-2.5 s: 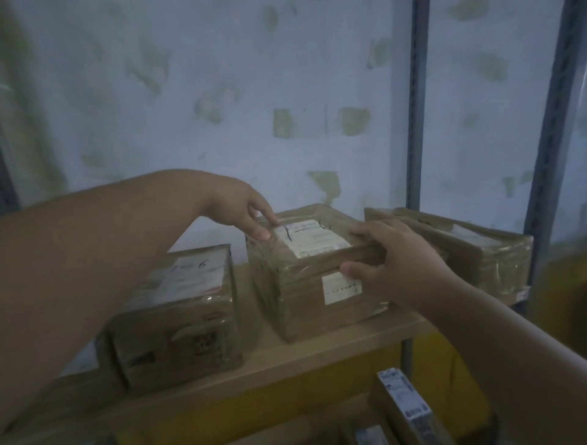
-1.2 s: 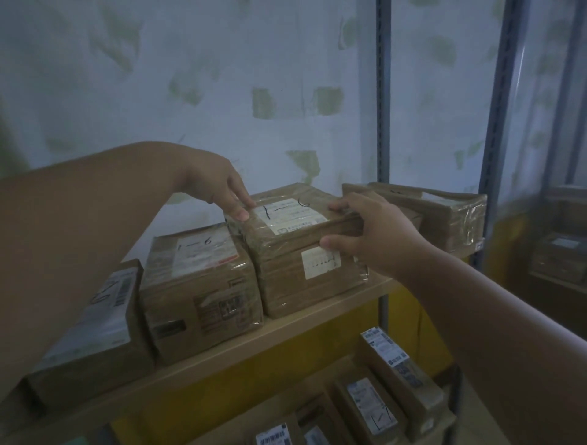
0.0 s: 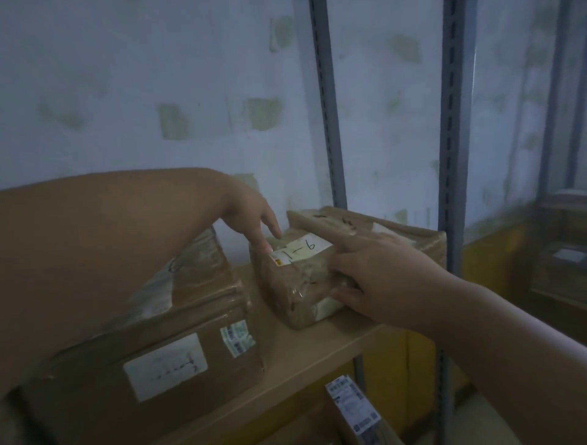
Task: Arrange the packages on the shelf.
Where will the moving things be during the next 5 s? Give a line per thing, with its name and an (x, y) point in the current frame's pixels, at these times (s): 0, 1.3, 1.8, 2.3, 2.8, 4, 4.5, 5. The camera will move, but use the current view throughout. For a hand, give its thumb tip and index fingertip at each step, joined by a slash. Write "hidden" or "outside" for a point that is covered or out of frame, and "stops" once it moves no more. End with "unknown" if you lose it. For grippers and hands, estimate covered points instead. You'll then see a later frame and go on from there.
small tape-wrapped parcel marked 1-6: (298, 278) (298, 301) (298, 301) (298, 301) (298, 301) (298, 301) (298, 301) hidden
long cardboard box with black print: (385, 234) (385, 234) (372, 257) (360, 257) (365, 259) (501, 283) (501, 283) hidden
left hand: (272, 254)/(280, 235) (289, 247)/(298, 230) (324, 236)/(330, 227) (307, 239)/(313, 232) (310, 237)/(316, 231) (253, 318)/(249, 262) unknown
right hand: (325, 284)/(331, 277) (359, 269)/(353, 245) (404, 262)/(395, 242) (377, 264)/(377, 246) (385, 260)/(381, 243) (233, 249)/(238, 181) unknown

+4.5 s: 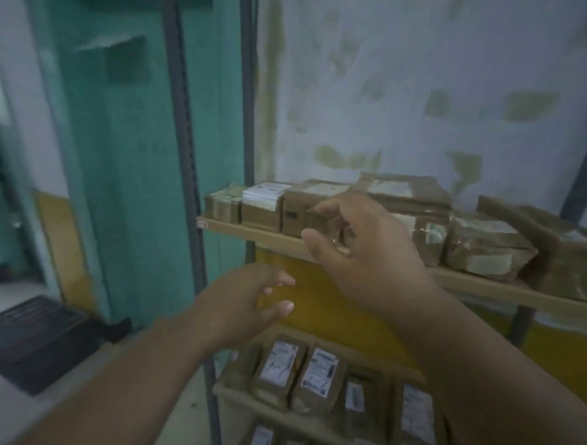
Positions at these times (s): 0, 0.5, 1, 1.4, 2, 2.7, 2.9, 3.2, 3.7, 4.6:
left hand: (293, 302)/(297, 280) (214, 364)/(219, 351) (235, 374)/(228, 363) (237, 373)/(229, 369) (240, 373)/(231, 369) (265, 385)/(258, 392) (268, 389)/(262, 394) (265, 387)/(258, 392) (294, 404)/(290, 404) (308, 403)/(294, 406)
right hand: (305, 230)/(311, 210) (213, 312)/(221, 301) (240, 341)/(244, 332) (245, 358)/(247, 340) (244, 361)/(247, 343) (284, 351)/(290, 339) (279, 352)/(284, 341) (279, 352)/(283, 342) (313, 363)/(317, 348) (323, 362)/(330, 358)

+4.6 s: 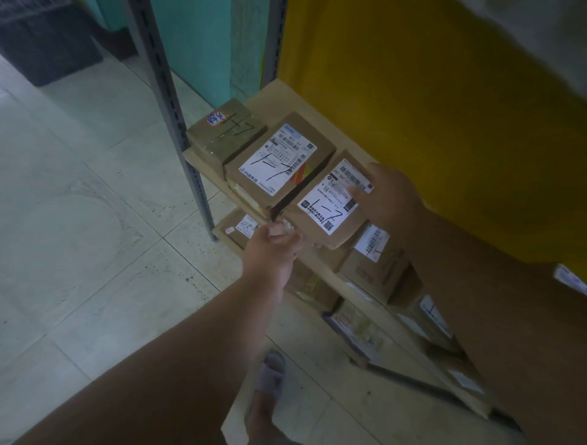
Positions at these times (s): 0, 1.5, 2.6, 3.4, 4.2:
narrow brown 1-7 box with white label: (427, 314) (427, 314) (432, 293) (436, 298) (419, 304)
tall narrow box with blue lettering: (564, 280) (564, 280) (564, 280) (564, 280) (542, 349)
left hand: (300, 230)/(281, 222) (349, 287)/(331, 263) (408, 315)/(394, 296) (409, 321)/(394, 291) (544, 357)/(564, 330)
right hand: (348, 186)/(361, 183) (388, 237)/(382, 218) (453, 289)/(457, 268) (467, 292)/(475, 267) (532, 426)/(564, 412)

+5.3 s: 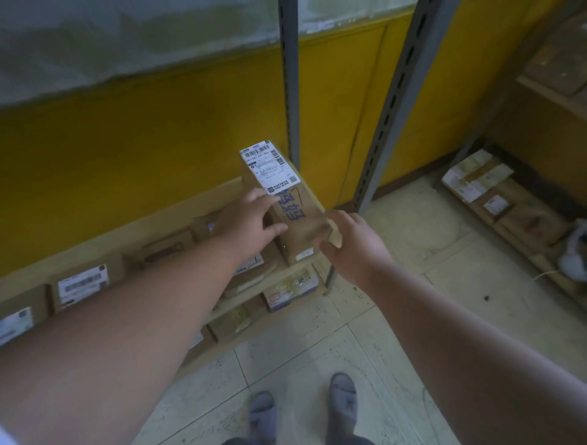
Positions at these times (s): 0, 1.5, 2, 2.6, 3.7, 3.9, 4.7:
flat 1-8 box with small corner sticker: (148, 368) (148, 368) (148, 368) (147, 364) (144, 366) (145, 367) (135, 358)
left hand: (283, 225)/(275, 196) outside (154, 426)/(142, 419) (153, 397)/(144, 388) (154, 398)/(141, 389) (153, 396)/(141, 386) (182, 340)/(175, 324)
right hand: (318, 238)/(325, 210) outside (147, 401)/(145, 389) (143, 357)/(139, 339) (140, 366)/(135, 341) (144, 358)/(142, 337) (199, 355)/(202, 337)

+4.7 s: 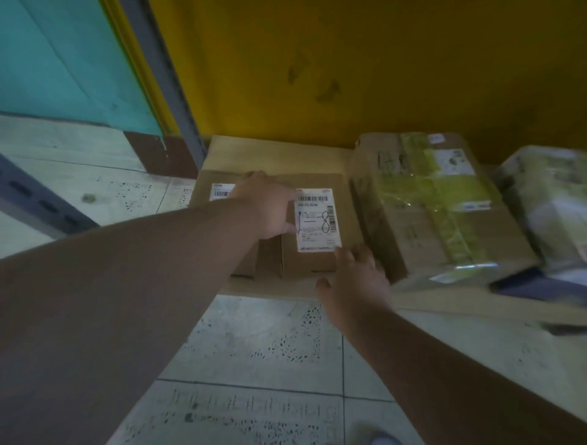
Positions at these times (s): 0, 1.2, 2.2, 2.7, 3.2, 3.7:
flat 1-8 box with white shipping label: (315, 225) (309, 228) (304, 254) (304, 254) (304, 254) hidden
brown box with yellow tape: (436, 209) (436, 209) (443, 210) (452, 215) (551, 229) (551, 229)
left hand: (300, 229)/(298, 196) (294, 240)/(302, 205) (393, 225)/(392, 177) (390, 223)/(394, 182) (516, 226)/(522, 194) (576, 254)/(564, 211)
right hand: (321, 274)/(337, 248) (340, 247)/(351, 235) (459, 275)/(491, 244) (461, 273)/(488, 244) outside outside

